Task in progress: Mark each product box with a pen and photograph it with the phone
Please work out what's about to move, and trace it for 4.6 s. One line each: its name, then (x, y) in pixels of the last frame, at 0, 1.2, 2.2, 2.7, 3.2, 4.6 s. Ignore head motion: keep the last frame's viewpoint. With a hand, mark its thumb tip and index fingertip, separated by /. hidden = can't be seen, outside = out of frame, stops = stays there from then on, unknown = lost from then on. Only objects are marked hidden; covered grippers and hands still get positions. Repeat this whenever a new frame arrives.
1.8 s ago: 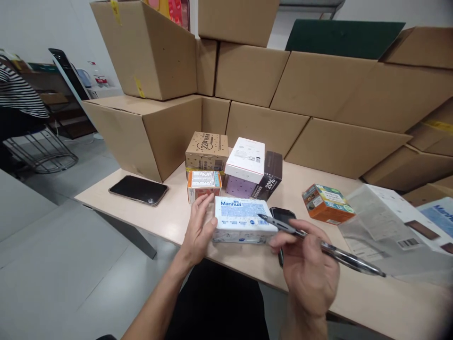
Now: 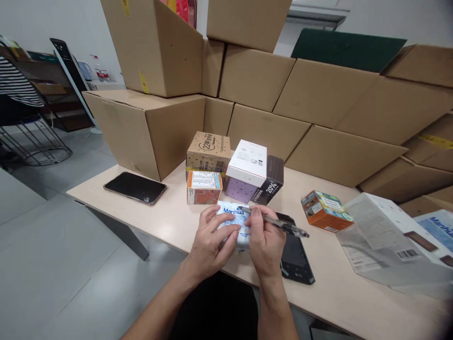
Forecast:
blue and white Manhua tissue pack: (236, 223) (247, 229) (229, 219) (225, 216) (224, 215) (250, 228)
black and clear pen: (275, 222) (277, 273) stops
rugged black phone: (294, 250) (287, 244) (253, 244) (250, 248) (250, 247) (315, 268)
left hand: (233, 234)/(242, 230) (231, 227)/(234, 221) (228, 232)/(235, 216) (226, 232)/(233, 217) (225, 232)/(233, 215) (242, 239)/(226, 198)
right hand: (255, 210)/(248, 212) (274, 253)/(295, 236) (235, 255)/(268, 243) (232, 255)/(264, 247) (230, 254)/(259, 243) (296, 269)/(322, 259)

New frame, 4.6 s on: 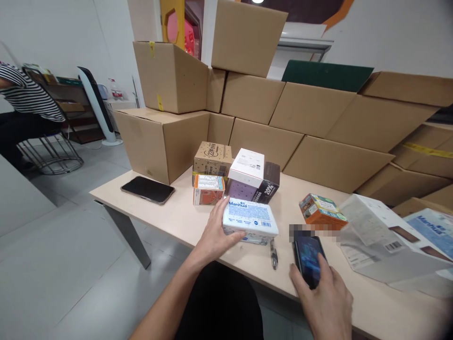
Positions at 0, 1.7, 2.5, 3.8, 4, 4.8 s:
blue and white Manhua tissue pack: (250, 220) (339, 199) stops
dark brown product box: (269, 182) (269, 182) (270, 183) (244, 226) stops
left hand: (243, 234)/(229, 197) (232, 226)/(235, 216) (232, 226)/(236, 221) (196, 223)/(209, 210) (202, 219)/(212, 212) (211, 230)/(204, 213)
right hand: (294, 263)/(319, 255) (334, 213)/(351, 204) (273, 181)/(282, 177) (269, 250)/(273, 227) (264, 262)/(269, 242) (259, 258)/(273, 240)

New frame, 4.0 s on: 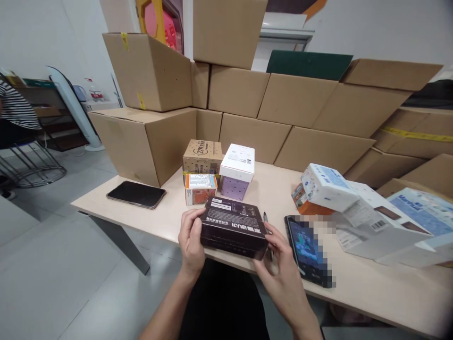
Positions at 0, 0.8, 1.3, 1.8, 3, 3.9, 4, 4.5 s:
black and clear pen: (268, 231) hidden hidden hidden (303, 258) (277, 248) (279, 250) (300, 267)
dark brown product box: (234, 227) (235, 225) (235, 224) (234, 228) (239, 224) (239, 223) (240, 223) (241, 219)
left hand: (194, 220)/(205, 212) (205, 230)/(196, 214) (210, 233)/(198, 200) (214, 227)/(208, 203) (220, 226)/(213, 203) stops
right hand: (260, 256)/(263, 236) (255, 253)/(267, 233) (258, 252)/(269, 235) (267, 240)/(263, 227) (259, 235)/(258, 231) (246, 228)/(243, 224) (246, 229)/(242, 225) (285, 242)/(283, 227)

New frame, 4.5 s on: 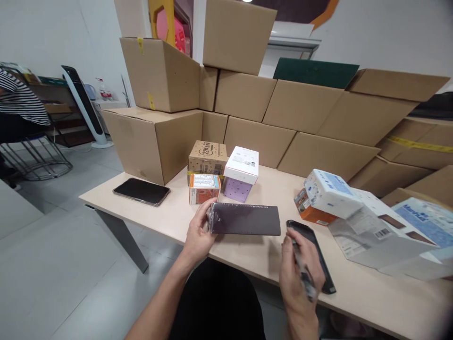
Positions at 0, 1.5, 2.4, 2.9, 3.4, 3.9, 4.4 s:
black and clear pen: (302, 269) (257, 236) stops
rugged black phone: (313, 254) (321, 257) (252, 224) (251, 221) (247, 218) (312, 255) (311, 260)
dark brown product box: (245, 219) (244, 206) (226, 201) (224, 201) (221, 201) (242, 206) (243, 207)
left hand: (224, 223)/(217, 199) (218, 216)/(215, 187) (225, 229)/(229, 204) (224, 228)/(229, 201) (221, 224)/(219, 198) (219, 220)/(209, 192) (227, 213)/(212, 192)
right hand: (287, 244)/(286, 230) (301, 265)/(345, 256) (237, 243)/(276, 223) (236, 239)/(275, 219) (234, 237)/(271, 216) (292, 263)/(339, 251) (299, 265)/(323, 253)

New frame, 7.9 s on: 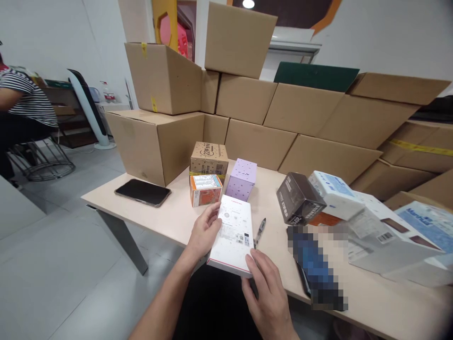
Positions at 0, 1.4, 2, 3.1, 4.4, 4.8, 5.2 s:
black and clear pen: (259, 234) (259, 234) (259, 234) (259, 234) (285, 244) (299, 237) (270, 222)
flat white power bank box: (233, 234) (248, 226) (250, 227) (220, 235) (235, 228) (232, 226) (231, 225)
left hand: (224, 219)/(223, 204) (190, 206)/(208, 195) unknown
right hand: (251, 274)/(245, 257) (274, 252)/(285, 236) (290, 241)/(294, 226) (259, 242)/(251, 255) (285, 242)/(278, 234) (298, 231)/(294, 226) (258, 213)/(259, 218)

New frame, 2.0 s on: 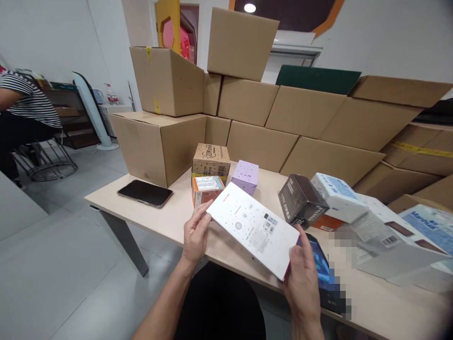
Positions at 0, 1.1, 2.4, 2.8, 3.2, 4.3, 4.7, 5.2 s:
black and clear pen: (259, 239) (259, 239) (289, 247) (303, 239) (273, 224) (273, 224) (280, 257) (272, 254)
rugged black phone: (323, 271) (323, 271) (323, 271) (323, 271) (323, 271) (323, 271) (323, 271) (310, 264)
flat white power bank box: (253, 229) (222, 237) (237, 229) stops
right hand: (293, 243)/(297, 228) (262, 244)/(254, 257) (288, 244)/(280, 237) (302, 234)/(297, 229) (261, 215)/(262, 220) (265, 219)/(262, 220) (290, 263)/(274, 241) (294, 276)/(325, 261)

